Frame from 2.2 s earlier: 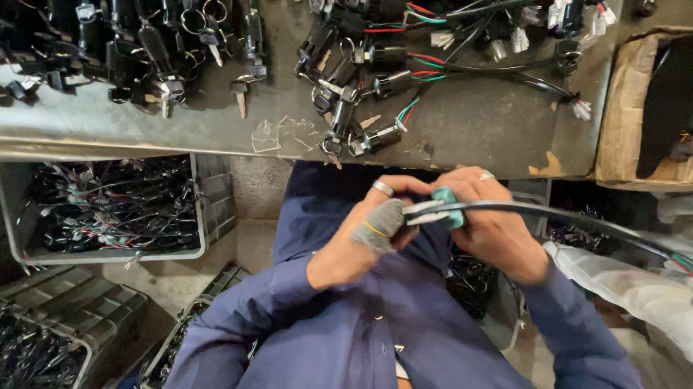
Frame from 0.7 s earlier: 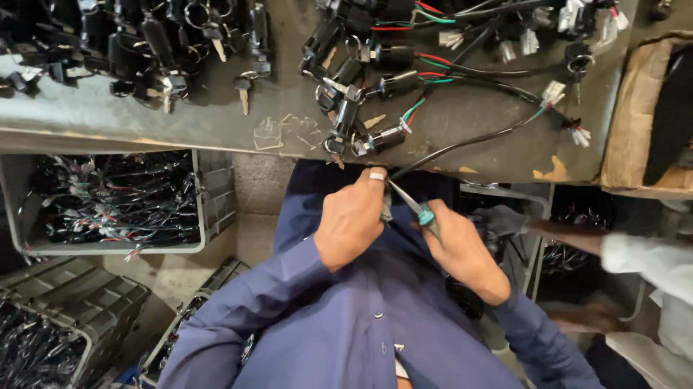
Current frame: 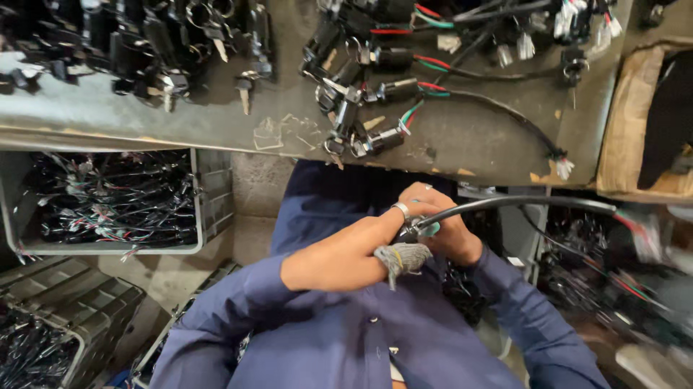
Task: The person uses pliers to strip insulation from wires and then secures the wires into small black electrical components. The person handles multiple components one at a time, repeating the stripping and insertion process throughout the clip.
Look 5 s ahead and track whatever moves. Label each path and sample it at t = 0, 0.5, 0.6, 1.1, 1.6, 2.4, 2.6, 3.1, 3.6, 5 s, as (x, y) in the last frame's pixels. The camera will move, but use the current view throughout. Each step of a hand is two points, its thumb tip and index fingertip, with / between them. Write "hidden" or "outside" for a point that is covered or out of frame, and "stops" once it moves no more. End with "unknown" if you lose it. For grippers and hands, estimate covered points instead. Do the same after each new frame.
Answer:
teal-handled pliers: (427, 227) (498, 184) (494, 126) (537, 63) stops
black key switch with cable: (444, 214) (201, 39) hidden hidden hidden hidden hidden hidden hidden hidden
black key switch with cable: (405, 89) (405, 89) (405, 89) (456, 39) (444, 213) (453, 193) (447, 202) (431, 210) (440, 209) (401, 151)
left hand: (415, 256)/(432, 215) (280, 96)/(227, 44) (292, 61)/(280, 16) (421, 125)/(447, 62) (419, 220)/(426, 209) (422, 220)/(423, 208) (414, 218)/(416, 214) (409, 222)/(421, 182) (400, 236)/(435, 198) (391, 164)/(384, 152)
right hand: (401, 222)/(406, 205) (457, 185)/(479, 169) (471, 155)/(497, 124) (505, 143)/(511, 101) (682, 171)/(638, 161) outside/(614, 191) (556, 176)/(526, 199) (439, 218)/(439, 206) (433, 209)/(439, 205) (491, 129)/(502, 115)

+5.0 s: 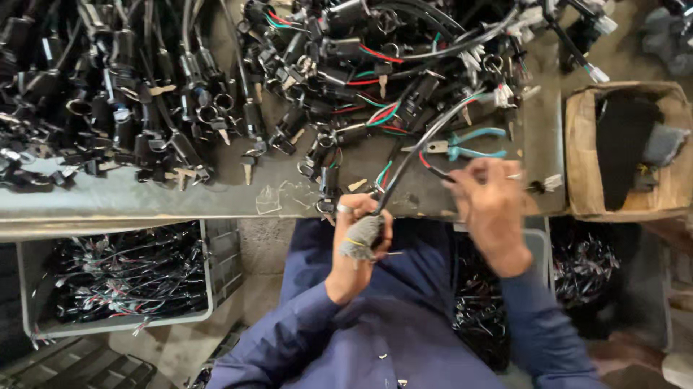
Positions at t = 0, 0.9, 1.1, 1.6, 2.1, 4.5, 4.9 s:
teal-handled pliers: (455, 146) (411, 250) (425, 247) (420, 245) (422, 243) (443, 173) (438, 171)
black key switch with cable: (384, 203) (396, 213) (409, 238) (398, 223) (394, 226) hidden hidden
pile of black key switches: (108, 97) (108, 97) (108, 97) (108, 97) (108, 97) (66, 96) (7, 110)
left hand: (376, 214)/(369, 205) (384, 216)/(394, 208) (403, 249)/(406, 224) (392, 252)/(392, 222) (395, 250)/(391, 238) (171, 86)/(174, 37) (140, 64)/(125, 51)
right hand: (458, 178)/(464, 167) (417, 282)/(414, 242) (431, 260)/(420, 229) (442, 266)/(425, 228) (442, 260)/(420, 231) (441, 188)/(455, 167) (439, 184)/(452, 164)

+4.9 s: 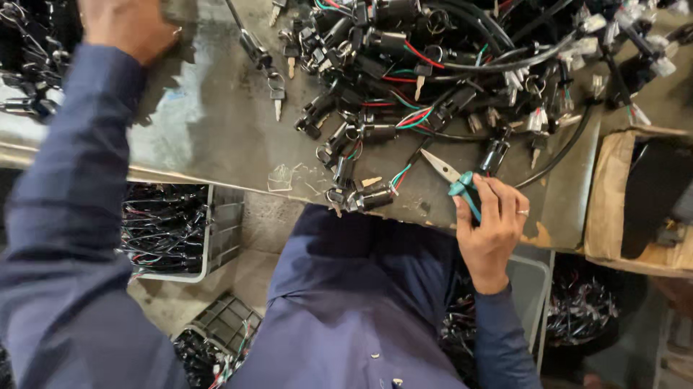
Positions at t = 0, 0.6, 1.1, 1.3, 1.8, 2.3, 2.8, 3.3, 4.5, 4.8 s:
teal-handled pliers: (462, 185) (469, 205) (476, 173) stops
black key switch with cable: (379, 132) (379, 132) (397, 119) (421, 207) (456, 264) (433, 263) (430, 259) (442, 246) (431, 241) (429, 236)
pile of black key switches: (38, 54) (113, 26) (148, 88) stops
left hand: (174, 25)/(161, 10) (153, 54)/(149, 17) (391, 140)/(408, 106) (400, 211)/(407, 214) (426, 293)/(436, 265) (419, 278)/(424, 263) (408, 271)/(419, 238) (424, 264)/(433, 237) (434, 257)/(435, 232) (420, 234)/(429, 212)
right hand: (458, 197)/(476, 179) (465, 222)/(479, 198) (471, 210)/(480, 196) (495, 188)/(445, 164) (580, 247)/(531, 255) (563, 242)/(517, 244) (446, 263)/(448, 252) (439, 246)/(441, 241) (425, 258)/(423, 238) (443, 226)/(464, 203)

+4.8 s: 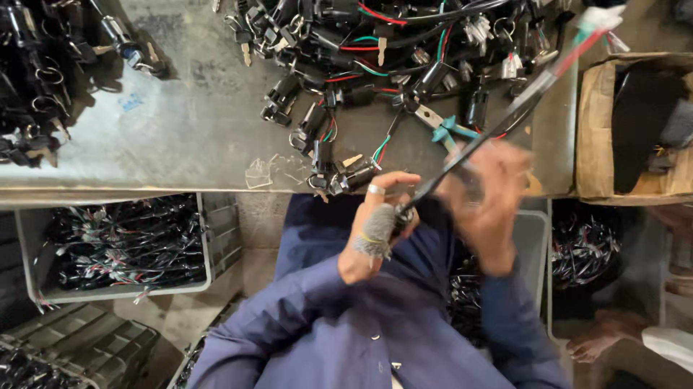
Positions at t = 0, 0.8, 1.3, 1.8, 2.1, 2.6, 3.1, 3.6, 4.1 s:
teal-handled pliers: (444, 129) (420, 220) (427, 211) (419, 222) (413, 224) (406, 232) (411, 227) (448, 152) (454, 118)
black key switch with cable: (414, 201) (404, 208) (383, 201) (385, 200) (383, 195) (386, 199) (392, 216) (130, 62) hidden
black key switch with cable: (431, 79) (431, 79) (431, 79) (431, 79) (431, 79) (431, 79) (431, 79) (431, 79) (402, 104)
left hand: (405, 200)/(412, 176) (397, 211)/(408, 186) (385, 232)/(395, 196) (383, 226)/(381, 215) (371, 226)/(371, 201) (366, 231)/(367, 195) (386, 247)/(385, 199) (211, 103)/(193, 80) (411, 153)/(414, 122)
right hand: (425, 188)/(444, 160) (426, 238)/(422, 204) (443, 235)/(425, 193) (438, 248)/(423, 214) (422, 232)/(418, 214) (412, 248)/(410, 223) (413, 238)/(405, 218) (452, 171)/(463, 132) (459, 159)/(469, 133)

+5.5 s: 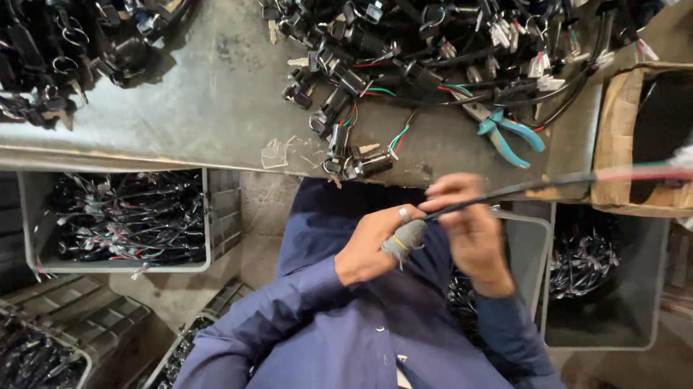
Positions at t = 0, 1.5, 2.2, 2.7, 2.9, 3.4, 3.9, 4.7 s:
teal-handled pliers: (493, 122) (493, 122) (493, 122) (493, 122) (493, 122) (493, 122) (494, 206) (441, 230)
black key switch with cable: (433, 215) (443, 214) (445, 214) (421, 194) (423, 206) (445, 223) (416, 188) (404, 209)
left hand: (417, 229)/(422, 225) (429, 228)/(433, 200) (432, 231)/(440, 200) (418, 223)/(423, 179) (425, 229)/(428, 187) (447, 224)/(446, 191) (410, 190)/(417, 188) (405, 233)/(406, 202)
right hand: (466, 214)/(452, 204) (442, 222)/(464, 187) (440, 218)/(465, 178) (417, 237)/(420, 203) (414, 244)/(418, 217) (449, 211)/(447, 203) (465, 228)/(483, 204) (453, 246)/(438, 212)

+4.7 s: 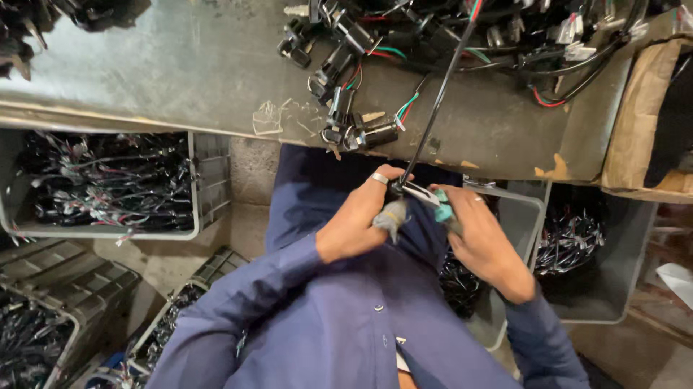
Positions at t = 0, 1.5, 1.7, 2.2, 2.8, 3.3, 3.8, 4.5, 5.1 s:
teal-handled pliers: (442, 205) (426, 214) (427, 212) (474, 129) (504, 84) stops
black key switch with cable: (403, 182) (411, 197) (412, 202) hidden hidden hidden hidden hidden hidden
black key switch with cable: hidden hidden hidden hidden (457, 185) (452, 221) (430, 183) (429, 185) (414, 168)
left hand: (402, 207)/(406, 174) (406, 225)/(424, 198) (405, 234)/(418, 189) (288, 45)/outside (419, 221)/(441, 190) (430, 229)/(445, 213) (404, 204)/(414, 181) (411, 210)/(423, 177) (406, 175)/(404, 155)
right hand: (449, 223)/(438, 186) (412, 212)/(413, 195) (414, 210)/(410, 192) (468, 159)/(490, 122) (689, 94)/(637, 77) (679, 171)/(623, 170) (502, 195)/(472, 193) (424, 199)/(453, 167) (416, 204)/(418, 177)

